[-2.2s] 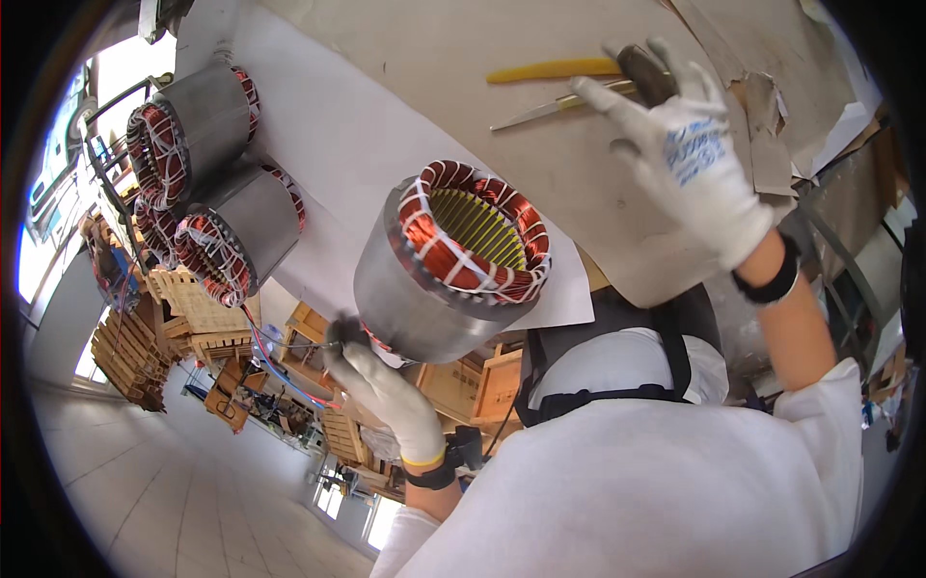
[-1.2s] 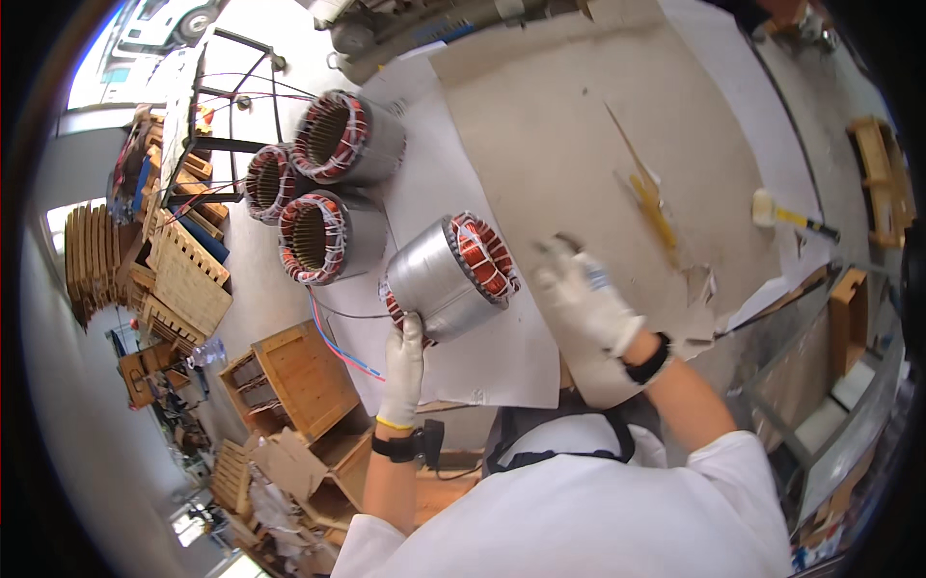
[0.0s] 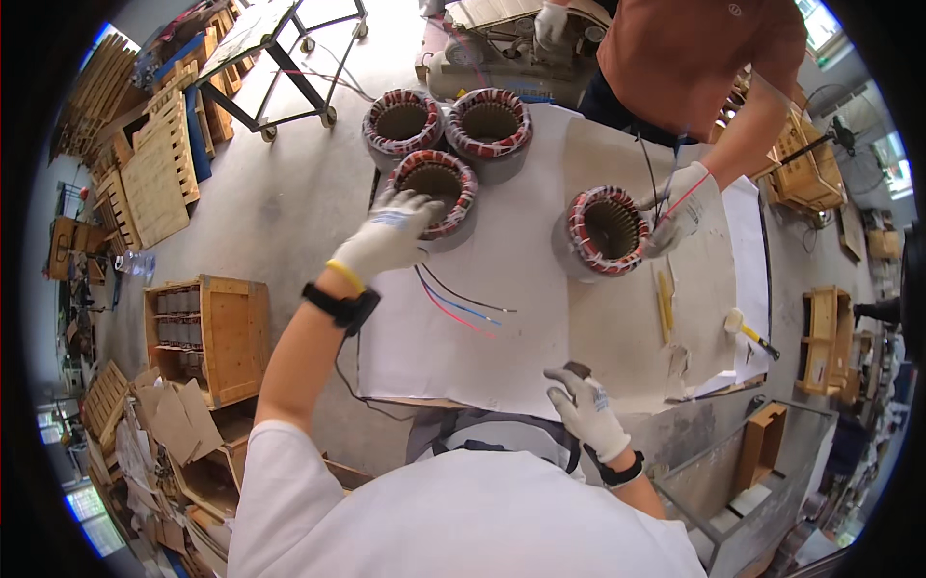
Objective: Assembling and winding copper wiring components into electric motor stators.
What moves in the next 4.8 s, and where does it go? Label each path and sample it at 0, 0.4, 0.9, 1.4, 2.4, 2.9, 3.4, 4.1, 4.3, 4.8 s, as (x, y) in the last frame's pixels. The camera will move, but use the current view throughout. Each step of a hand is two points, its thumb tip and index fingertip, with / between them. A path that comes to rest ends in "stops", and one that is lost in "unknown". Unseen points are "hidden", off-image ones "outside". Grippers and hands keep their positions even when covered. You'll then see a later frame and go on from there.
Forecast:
steel stator with copper windings: (433, 198) (451, 195) (445, 236) (439, 274) (519, 349) (510, 349) (504, 340) (478, 365) (474, 362) (474, 325)
small dark brown block tool: (576, 371) (524, 308) (554, 315) (484, 215) hidden hidden (568, 365) (553, 387) (551, 384) (555, 345)
left hand: (429, 234)/(436, 199) (471, 239)/(452, 229) (445, 291)/(442, 265) (456, 329)/(457, 313) (453, 344)/(450, 321) (374, 341)/(383, 335) (476, 376)/(471, 379) (445, 400)/(443, 377) (433, 391)/(425, 369) (417, 304)/(427, 299)
right hand: (556, 392)/(553, 377) (495, 335)/(497, 316) (517, 332)/(526, 328) (459, 222)/(471, 215) (574, 350)/(556, 351) (561, 359)/(553, 376) (552, 364)/(544, 366) (537, 405)/(539, 389) (538, 404)/(539, 386) (541, 363)/(535, 350)

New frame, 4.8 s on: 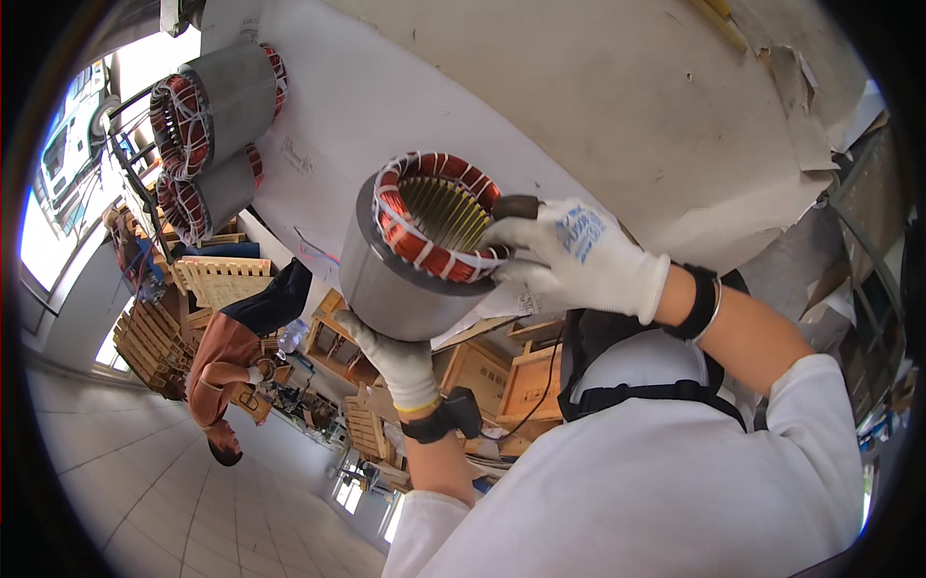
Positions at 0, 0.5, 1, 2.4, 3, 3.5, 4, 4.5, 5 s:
steel stator with copper windings: (421, 247) (452, 267) (475, 267) (471, 258) (438, 222) (367, 169) (345, 164) (404, 242) (448, 238)
small dark brown block tool: (517, 208) (533, 231) (576, 255) (553, 231) (676, 105) (679, 96) (680, 92) (504, 135) (359, 129)
left hand: (333, 322)/(360, 271) (382, 345)/(403, 299) (389, 351)/(423, 303) (405, 340)/(432, 307) (470, 294)/(364, 259) (317, 221)/(257, 178) (260, 180)/(251, 144) (350, 302)/(341, 268) (323, 220)/(325, 181)
right hand: (501, 271)/(491, 243) (511, 295)/(509, 283) (552, 317)/(537, 275) (524, 295)/(534, 277) (639, 176)/(643, 132) (663, 162)/(651, 123) (664, 160)/(654, 121) (459, 232)/(443, 165) (376, 196)/(367, 168)

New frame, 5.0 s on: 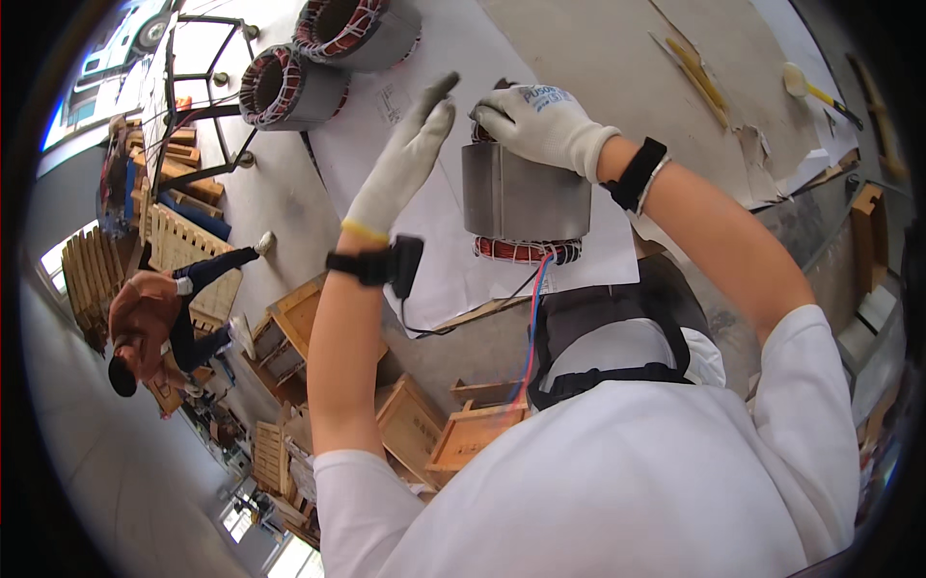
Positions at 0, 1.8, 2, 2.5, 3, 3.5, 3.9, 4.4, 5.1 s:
steel stator with copper windings: (525, 188) (568, 184) (518, 202) (512, 137) (502, 85) (508, 40) (540, 77) (582, 166) (483, 216)
small dark brown block tool: (505, 87) (642, 198) (677, 176) (715, 169) hidden hidden hidden hidden hidden
left hand: (452, 126)/(450, 111) (497, 163)/(498, 178) (439, 185)/(456, 178) (459, 140)/(456, 139) (461, 101)/(444, 45) outside/(456, 0) (462, 68)/(472, 70) (497, 132)/(521, 146) (399, 234)/(405, 220)
right hand: (494, 133)/(486, 118) (622, 227)/(627, 204) (660, 209)/(661, 183) (703, 157)/(708, 183) (704, 158)/(712, 183) (702, 160)/(708, 183) (701, 152)/(704, 175) (668, 155)/(658, 154) (454, 274)/(469, 246)

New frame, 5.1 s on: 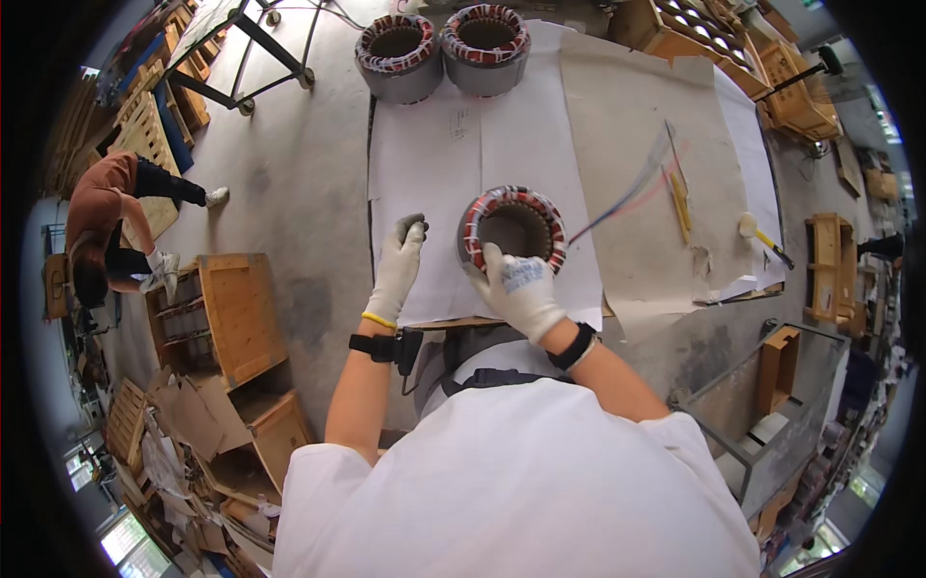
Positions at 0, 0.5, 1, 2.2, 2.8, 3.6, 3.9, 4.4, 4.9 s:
steel stator with copper windings: (512, 237) (498, 235) (472, 222) (466, 252) (466, 252) (466, 252) (466, 252) (466, 252) (459, 242)
small dark brown block tool: hidden (594, 252) (538, 254) hidden hidden hidden hidden hidden hidden
left hand: (420, 226)/(424, 220) (544, 287)/(521, 265) (482, 281)/(479, 259) (472, 232)/(473, 209) (470, 229)/(469, 204) (446, 211)/(454, 194) (443, 218)/(454, 200) (433, 217)/(443, 204) (469, 284)/(446, 223)
right hand: (471, 273)/(490, 256) (586, 253)/(584, 244) (509, 283)/(511, 261) (463, 227)/(458, 204) (440, 204)/(444, 191) (426, 192)/(434, 185) (428, 205)/(431, 194) (417, 213)/(423, 197) (718, 115)/(680, 76)

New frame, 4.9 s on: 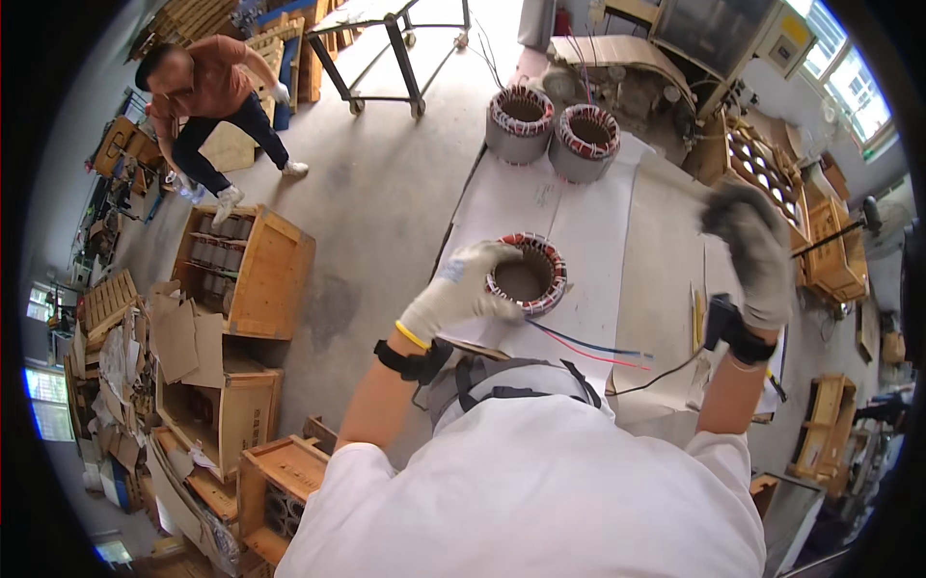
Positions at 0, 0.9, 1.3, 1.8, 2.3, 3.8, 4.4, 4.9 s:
white work glove with yellow cuff: hidden hidden hidden hidden (630, 389) (670, 392) stops
left hand: (523, 303)/(523, 253) (513, 262)/(505, 245) (421, 268)/(429, 254) (738, 408)/(745, 354) (722, 392)/(718, 374) (718, 543)/(741, 504) (720, 542)/(740, 510) (736, 538)/(753, 514)
right hand: (726, 213)/(710, 188) (524, 306)/(524, 301) (655, 312)/(657, 299) (758, 341)/(741, 348) (737, 360)/(730, 346) (685, 367)/(684, 373) stops

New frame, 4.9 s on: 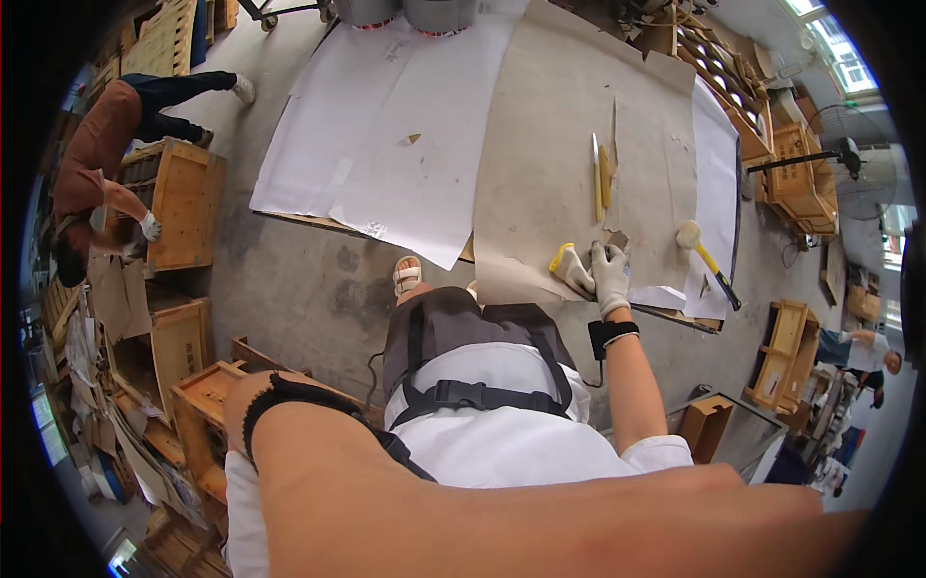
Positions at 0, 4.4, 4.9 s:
white work glove with yellow cuff: (573, 272) (472, 198) (466, 200)
left hand: (583, 557)/(639, 511) (55, 229)/(79, 231) (80, 217)/(109, 222)
right hand: (594, 244)/(598, 254) (435, 202)/(453, 185) (433, 205)/(450, 188)

